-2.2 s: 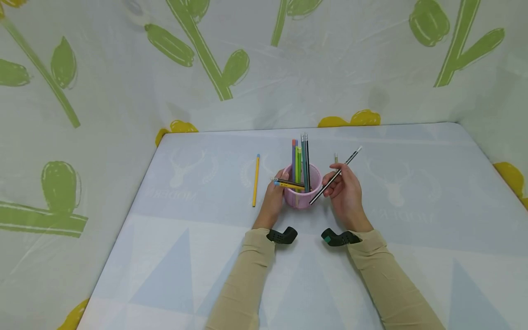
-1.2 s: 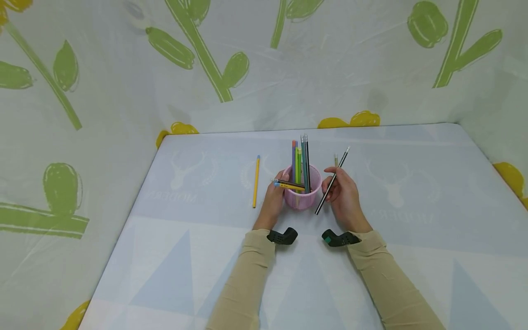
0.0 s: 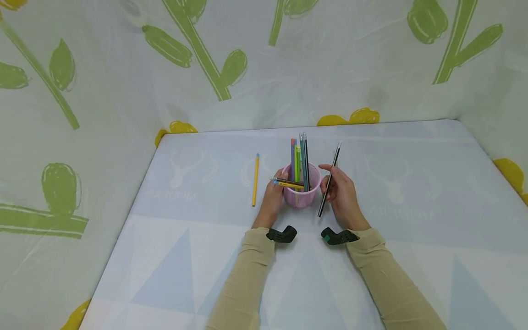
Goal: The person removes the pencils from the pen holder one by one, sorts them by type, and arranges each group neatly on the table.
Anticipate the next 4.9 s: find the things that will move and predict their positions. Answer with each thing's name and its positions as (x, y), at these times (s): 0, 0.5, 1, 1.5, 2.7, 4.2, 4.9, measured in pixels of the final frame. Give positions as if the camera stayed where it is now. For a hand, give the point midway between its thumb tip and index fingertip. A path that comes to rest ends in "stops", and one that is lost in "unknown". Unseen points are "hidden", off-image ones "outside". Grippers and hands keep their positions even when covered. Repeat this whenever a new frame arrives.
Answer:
black striped pencil: (329, 180) (328, 179) (333, 175) (339, 172) (347, 175) stops
right hand: (326, 167) (324, 168) (329, 165) (336, 162) (346, 171) (339, 163) (313, 173)

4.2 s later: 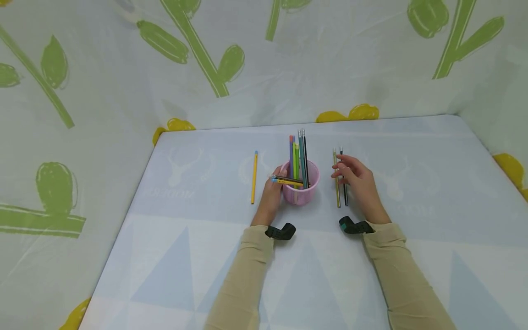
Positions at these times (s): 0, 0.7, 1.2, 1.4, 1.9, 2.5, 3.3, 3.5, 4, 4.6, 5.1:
purple pencil with orange eraser: (291, 159) (291, 159) (291, 159) (291, 159) (291, 159) (294, 161) (314, 170) (314, 169) (313, 172) (304, 165) (297, 164)
left hand: (287, 165) (286, 168) (289, 168) (290, 165) (289, 166) (291, 162) (307, 176) (306, 177) (306, 181) (302, 174) (297, 172)
right hand: (338, 160) (312, 170) stops

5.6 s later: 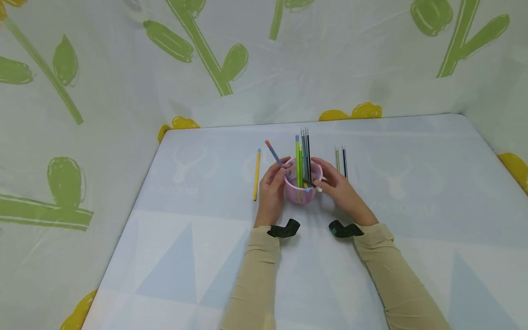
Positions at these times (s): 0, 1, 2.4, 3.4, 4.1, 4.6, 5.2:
purple pencil with orange eraser: (280, 162) (252, 169) (263, 158) (255, 164) stops
left hand: (285, 166) (249, 164) (263, 162) (255, 169) stops

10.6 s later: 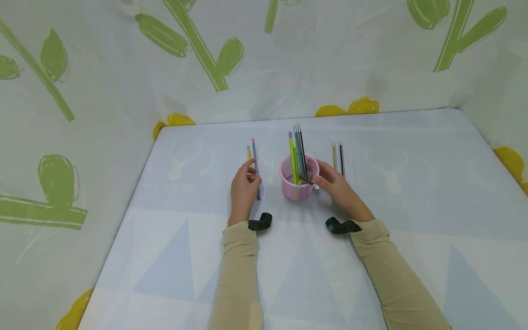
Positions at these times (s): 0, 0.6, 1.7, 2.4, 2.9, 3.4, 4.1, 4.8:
left hand: (255, 167) (257, 169) (253, 173) (251, 167) (260, 159) (275, 158) (283, 161) (284, 162)
right hand: (310, 168) (310, 168) (310, 168) (309, 168) (309, 168) (309, 167) (304, 168) (299, 187)

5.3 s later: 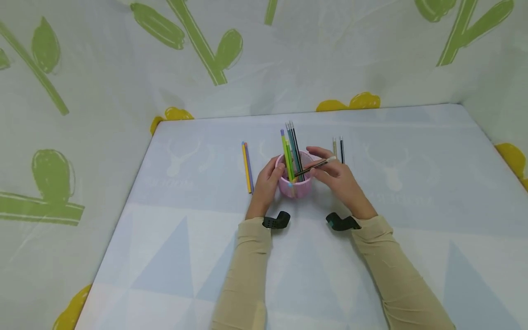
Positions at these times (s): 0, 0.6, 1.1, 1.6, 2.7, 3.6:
black pencil with white eraser: (314, 167) (327, 157) (328, 155) (332, 155) (339, 161) (343, 164)
right hand: (306, 170) (325, 156) (333, 153) (337, 152) (341, 153) (344, 153)

